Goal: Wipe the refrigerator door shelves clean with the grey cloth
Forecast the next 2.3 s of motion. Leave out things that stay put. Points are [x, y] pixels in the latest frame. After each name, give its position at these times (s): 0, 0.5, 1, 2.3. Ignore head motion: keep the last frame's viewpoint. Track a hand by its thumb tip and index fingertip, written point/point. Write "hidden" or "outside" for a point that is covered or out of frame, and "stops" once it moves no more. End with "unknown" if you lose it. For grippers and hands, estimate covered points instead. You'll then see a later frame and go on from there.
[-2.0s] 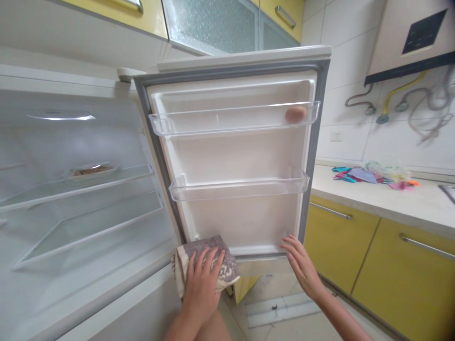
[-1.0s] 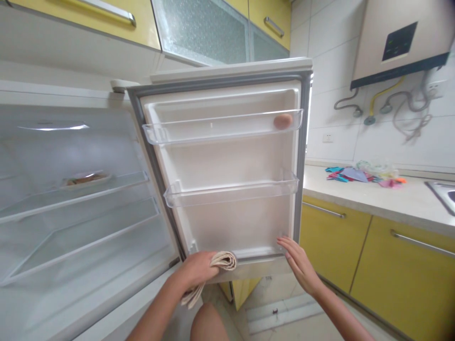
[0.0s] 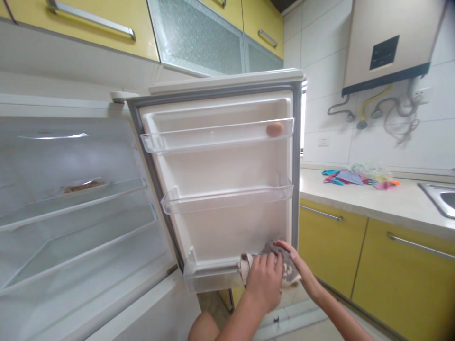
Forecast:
grey patterned cloth: [272, 264] [205, 285] hidden [199, 296]
left hand: [280, 284]/[280, 258] [215, 309]/[223, 295] unknown
right hand: [291, 255]/[279, 244] [281, 261]/[274, 251] stops

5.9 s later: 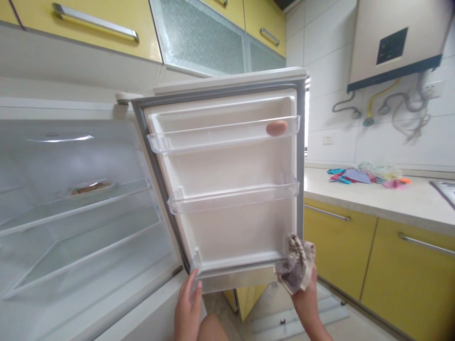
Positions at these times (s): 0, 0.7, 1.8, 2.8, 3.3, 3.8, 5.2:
grey patterned cloth: [296, 264] [217, 272] hidden [255, 265] [259, 279] hidden [233, 220]
left hand: [199, 281]/[198, 271] [197, 281]/[194, 268] [196, 278]/[199, 271] [195, 278]/[199, 271] [195, 279]/[199, 271] [193, 280]/[199, 274] [191, 296]/[199, 274]
right hand: [283, 275]/[289, 257] [222, 280]/[221, 267] unknown

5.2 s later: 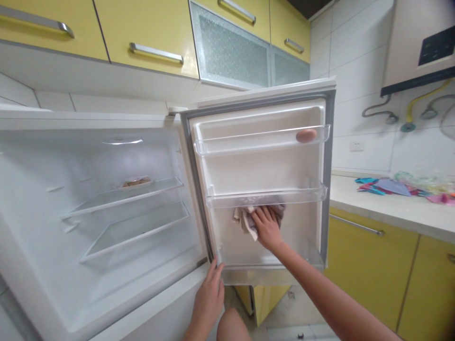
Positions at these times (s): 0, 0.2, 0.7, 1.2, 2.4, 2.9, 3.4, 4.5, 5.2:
grey patterned cloth: [256, 219] [241, 220] [245, 249] [250, 222] [292, 220] [283, 218] [275, 216] [237, 243] [304, 250]
right hand: [257, 226]/[250, 211] [242, 225]/[231, 215] [248, 261]/[247, 264] [254, 226]/[244, 219] [289, 233]/[301, 216] unknown

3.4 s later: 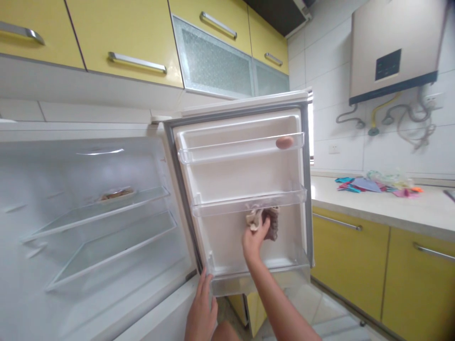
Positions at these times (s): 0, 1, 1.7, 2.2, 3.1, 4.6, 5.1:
grey patterned cloth: [263, 221] [228, 252] [292, 252] [294, 220] [231, 256] [307, 222] [274, 205]
left hand: [211, 300]/[213, 274] [211, 300]/[213, 275] [208, 301]/[212, 275] [210, 300]/[212, 275] [208, 297]/[212, 275] [188, 227]/[197, 203] [189, 228]/[197, 204]
right hand: [247, 226]/[250, 210] [231, 264]/[232, 268] [291, 262]/[286, 259] [294, 230]/[288, 223] [234, 256]/[233, 256] [309, 218]/[300, 208] [262, 221]/[261, 208]

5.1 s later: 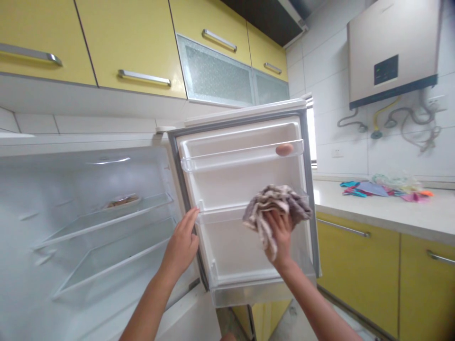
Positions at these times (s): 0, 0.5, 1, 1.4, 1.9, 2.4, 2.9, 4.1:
grey patterned cloth: [276, 212] [197, 226] [297, 197] [312, 201] [193, 216] [225, 207] [275, 198] [285, 200]
left hand: [192, 235]/[200, 211] [183, 219]/[182, 206] [203, 229]/[203, 212] [202, 233]/[197, 210] [171, 236]/[167, 223] [202, 234]/[195, 207] [202, 231]/[206, 209] [201, 231]/[199, 209]
right hand: [264, 228]/[263, 215] [196, 245]/[187, 234] [288, 214]/[292, 195] [292, 213]/[301, 196] [187, 235]/[181, 225] [227, 210]/[224, 209] [276, 201]/[279, 201] [290, 200]/[278, 200]

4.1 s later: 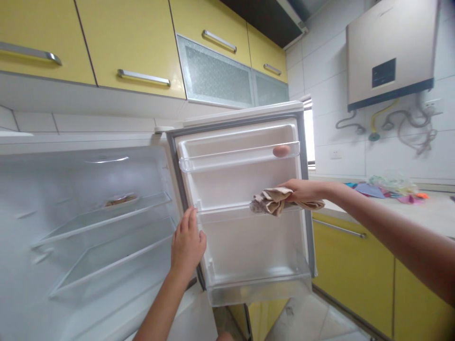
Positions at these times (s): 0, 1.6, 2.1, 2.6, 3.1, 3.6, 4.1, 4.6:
grey patterned cloth: [282, 201] [230, 199] [221, 204] [269, 202] [222, 206] [215, 195] [190, 198] [214, 195]
left hand: [198, 230]/[196, 209] [227, 206]/[232, 177] [236, 202]/[233, 201] [272, 209]/[271, 204] [218, 218]/[217, 210] [219, 198]/[217, 191] [190, 190]/[185, 191] unknown
right hand: [287, 201]/[274, 201] [221, 193]/[218, 192] [287, 202]/[282, 206] [293, 206]/[294, 215] [293, 207]/[294, 215] [293, 207]/[294, 214] [292, 208]/[293, 213] [293, 207]/[290, 209]

